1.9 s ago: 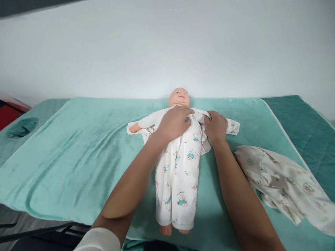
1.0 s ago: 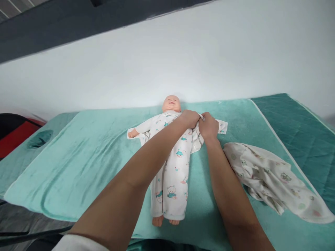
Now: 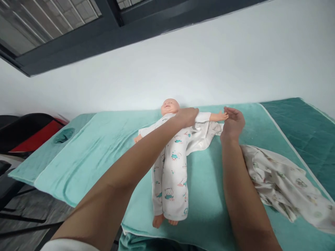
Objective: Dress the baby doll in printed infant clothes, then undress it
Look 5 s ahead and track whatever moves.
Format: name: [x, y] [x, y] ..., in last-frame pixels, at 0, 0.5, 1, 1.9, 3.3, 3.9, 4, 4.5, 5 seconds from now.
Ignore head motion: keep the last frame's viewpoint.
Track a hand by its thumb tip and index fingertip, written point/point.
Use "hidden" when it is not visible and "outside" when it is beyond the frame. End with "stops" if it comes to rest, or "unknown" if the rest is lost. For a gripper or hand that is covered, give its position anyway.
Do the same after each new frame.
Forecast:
left hand: [191, 120]/[195, 117] [184, 123]/[188, 119] [166, 129]/[164, 123] [163, 131]/[160, 135] [160, 139]/[159, 136] [159, 137]/[156, 140] [158, 140]/[156, 144] [153, 150]/[153, 153] [162, 154]/[158, 153]
right hand: [226, 119]/[227, 108] [191, 121]/[188, 118] [176, 132]/[180, 122] [188, 135]/[200, 145] [185, 139]/[187, 144] [178, 147]/[187, 142] [181, 146]/[187, 146] [185, 147]/[186, 143] [175, 155]/[185, 158]

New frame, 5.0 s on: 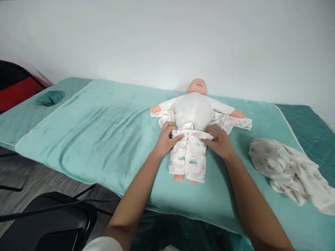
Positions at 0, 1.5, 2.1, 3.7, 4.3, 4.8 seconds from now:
white baby pants with teal print: [188, 153] [189, 154] [189, 159] [189, 202] outside hidden
left hand: [184, 135]/[178, 133] [180, 140]/[175, 141] [181, 152]/[178, 146] [182, 227]/[185, 206] unknown
right hand: [200, 138]/[210, 142] [201, 147]/[206, 146] [195, 182]/[202, 151] [196, 229]/[200, 210] unknown

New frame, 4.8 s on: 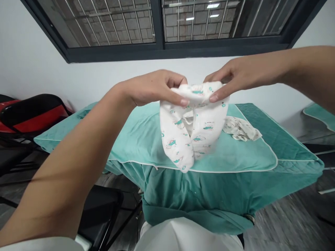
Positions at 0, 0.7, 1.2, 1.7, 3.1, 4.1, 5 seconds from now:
baby doll: [186, 107] [186, 107] [186, 107] [186, 107] [151, 102] [146, 107] [146, 107]
white baby shirt with teal print: [202, 113] [202, 113] [202, 113] [202, 113] [202, 113] [186, 115] [198, 111]
white baby pants with teal print: [193, 122] [196, 120] [180, 112] [168, 123] [164, 124] [166, 129] [196, 120]
left hand: [170, 89]/[166, 92] [183, 93]/[169, 98] [187, 110]/[183, 101] [167, 111]/[165, 110] [148, 102]/[150, 106] [171, 126]/[168, 126] [188, 105]/[190, 99]

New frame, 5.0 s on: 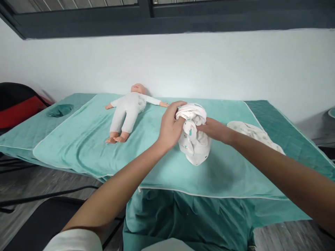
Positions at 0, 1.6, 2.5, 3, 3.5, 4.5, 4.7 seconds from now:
white baby shirt with teal print: [196, 129] [30, 200] outside outside outside [59, 229] [59, 229]
white baby pants with teal print: [193, 141] [31, 201] outside outside outside [59, 229] [59, 229]
left hand: [181, 113]/[185, 104] [28, 207]/outside outside/[47, 242] [58, 250]/[47, 242] [59, 243]/[57, 232] [119, 206]/[121, 200] [132, 200]/[134, 206]
right hand: [192, 126]/[191, 122] [194, 138]/[192, 132] [193, 138]/[191, 132] [193, 138]/[191, 132] [194, 138]/[192, 132] [194, 141]/[193, 135] [195, 143]/[194, 136]

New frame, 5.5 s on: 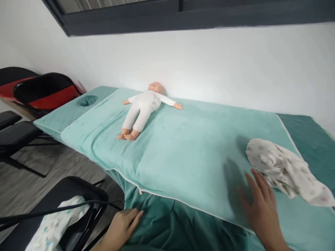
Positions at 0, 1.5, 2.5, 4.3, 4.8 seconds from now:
cream printed baby shirt: [277, 166] [212, 141] [218, 143] [228, 155] [229, 156]
cream printed baby pants: [306, 185] [209, 132] [220, 136] [296, 166] [298, 168]
left hand: [143, 212]/[138, 225] [210, 141]/[206, 137] [200, 134]/[200, 131] stops
right hand: [240, 188]/[246, 172] [209, 140]/[212, 133] [216, 149]/[209, 142] [291, 160]/[290, 159] unknown

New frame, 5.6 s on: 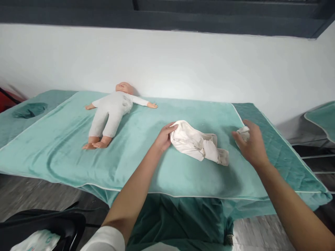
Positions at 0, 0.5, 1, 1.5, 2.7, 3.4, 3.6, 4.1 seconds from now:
cream printed baby shirt: [198, 143] [187, 133] [187, 131] [187, 137] [180, 137] [180, 128] stops
left hand: [179, 126]/[181, 125] [167, 117]/[168, 113] [144, 111]/[151, 104] [140, 121]/[144, 114] [167, 125]/[165, 117] [172, 116]/[168, 110] stops
right hand: [234, 133]/[242, 121] [209, 117]/[200, 111] [220, 119]/[212, 115] [236, 126]/[226, 122] [186, 127]/[191, 118] [184, 116]/[191, 109] stops

